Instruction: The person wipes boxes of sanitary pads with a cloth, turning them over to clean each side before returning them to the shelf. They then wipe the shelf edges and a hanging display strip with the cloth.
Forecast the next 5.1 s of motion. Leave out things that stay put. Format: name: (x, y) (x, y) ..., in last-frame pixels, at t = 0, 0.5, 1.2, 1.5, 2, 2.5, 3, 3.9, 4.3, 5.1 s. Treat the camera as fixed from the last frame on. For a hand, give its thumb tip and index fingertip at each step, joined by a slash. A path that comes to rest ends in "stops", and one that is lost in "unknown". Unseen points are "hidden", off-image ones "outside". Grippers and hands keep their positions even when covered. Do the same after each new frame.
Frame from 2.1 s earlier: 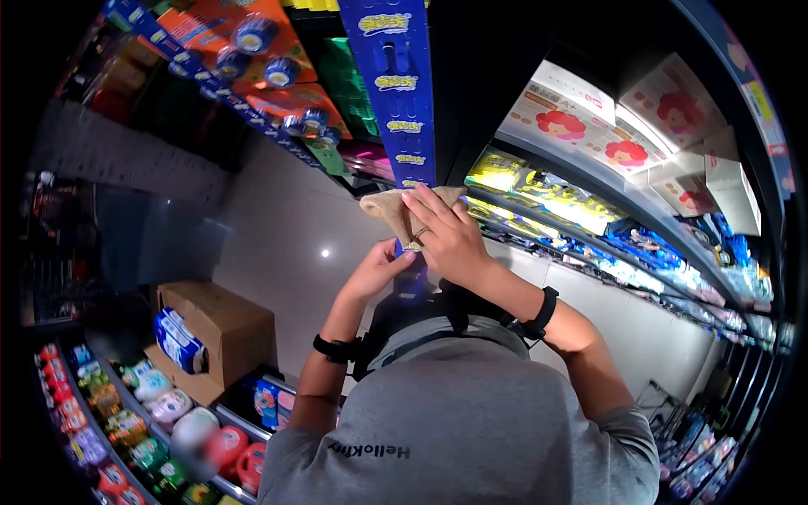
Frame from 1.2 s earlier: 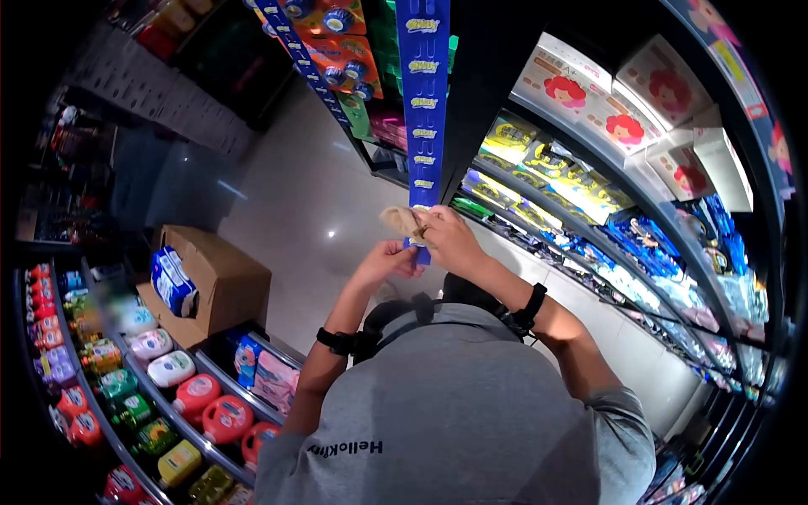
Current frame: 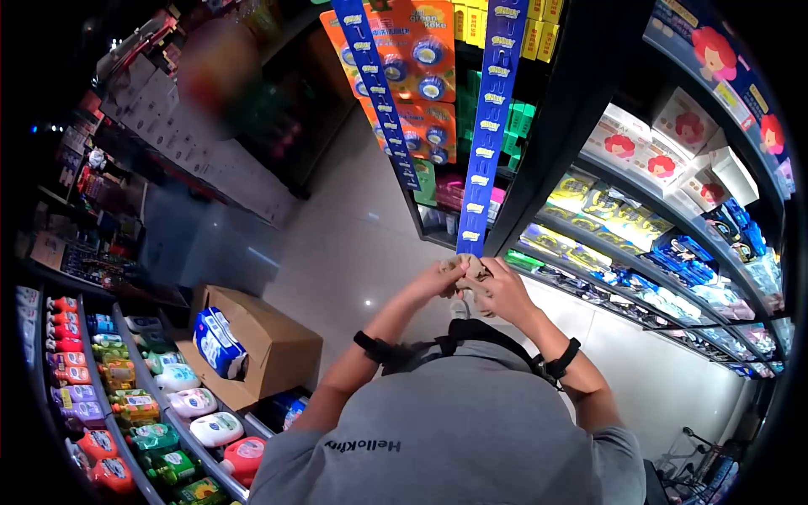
beige cloth: (471, 278) (508, 246) (470, 244) (494, 206) (472, 238) (466, 219) (573, 87) (447, 81) (447, 164) (360, 11)
blue hanging display strip: (490, 120) (489, 120) (481, 127) (474, 135) (458, 142) (432, 139) (455, 113) (464, 61) (487, 67) (456, 38)
left hand: (468, 265)/(470, 273) (467, 253)/(460, 263) (449, 240)/(441, 253) (447, 250)/(437, 264) (446, 244)/(437, 257) (437, 237)/(433, 246) (435, 237)/(431, 246) (426, 236)/(422, 244) (407, 231)/(405, 222) (373, 152)/(378, 151)
right hand: (482, 290)/(469, 276) (509, 255)/(506, 237) (453, 228)/(447, 220) (477, 182)/(471, 175) (455, 232)/(452, 222) (469, 218)/(456, 208) (541, 112)/(544, 88) (462, 114)/(456, 106) (455, 182)/(441, 176) (347, 47)/(333, 26)

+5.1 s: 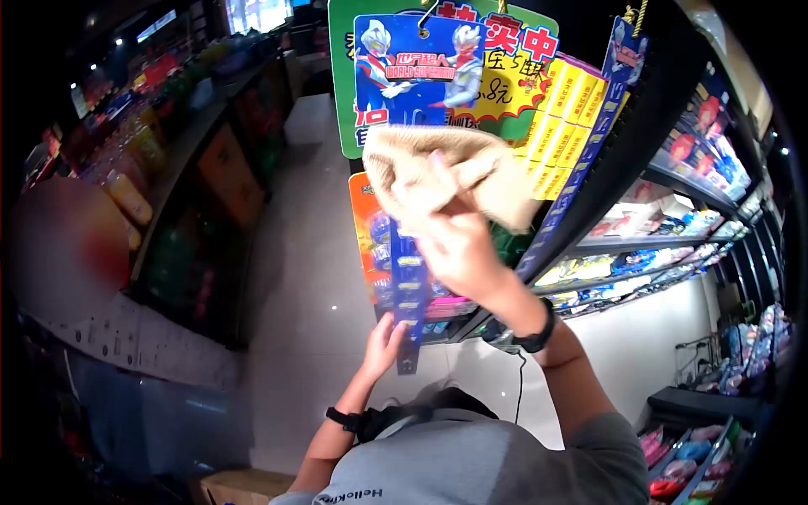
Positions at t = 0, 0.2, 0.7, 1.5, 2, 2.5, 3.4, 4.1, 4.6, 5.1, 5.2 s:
beige cloth: (444, 177) (414, 224) (429, 147) (394, 335) (401, 348) (511, 214) (458, 303) (490, 355) (471, 346) (421, 317) (421, 322)
blue hanging display strip: (408, 263) (406, 200) (415, 254) (421, 278) (415, 257) (362, 275) (426, 266) stops
left hand: (401, 321)/(403, 318) (400, 332)/(405, 330) (414, 336)/(417, 336) (407, 359)/(396, 338) (374, 375)/(373, 372) (332, 371)/(331, 369) (343, 353)/(338, 344) (463, 365)/(463, 355) (409, 363)/(404, 362) (403, 317)/(408, 305) (401, 319)/(408, 304)
right hand: (428, 234)/(404, 202) (398, 264)/(381, 235) (414, 196)/(405, 173) (411, 357)/(406, 349) (418, 362)/(402, 358) (507, 236)/(504, 207) (464, 291)/(458, 274) (517, 334)/(504, 325) (520, 297)/(512, 279) (435, 335)/(425, 300) (422, 344)/(416, 307)

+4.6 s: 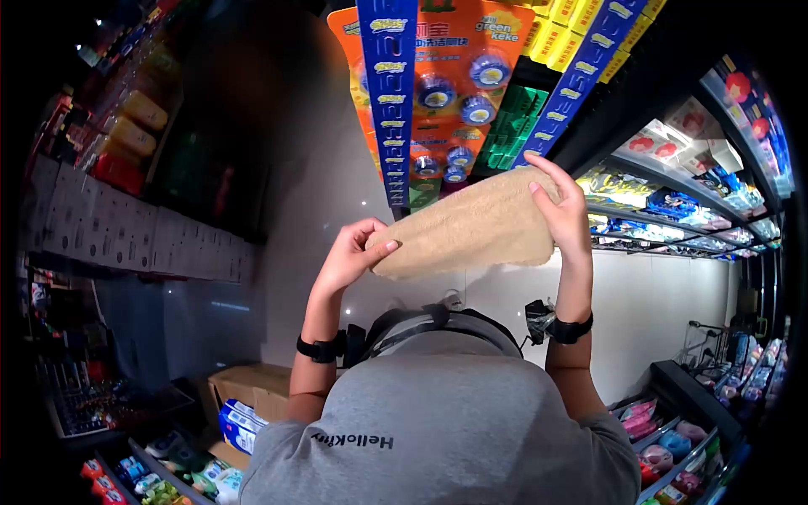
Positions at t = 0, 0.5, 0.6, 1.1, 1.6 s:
beige cloth: (470, 227) (405, 176) (407, 183) (422, 190) (421, 204)
left hand: (397, 238)/(393, 238) (386, 175)/(395, 164) (384, 178)/(397, 163) (380, 173)/(409, 160) (419, 192)/(416, 157)
right hand: (535, 180)/(528, 156) (422, 201)/(404, 147) (407, 211)/(393, 157) (429, 213)/(412, 163) (418, 234)/(444, 154)

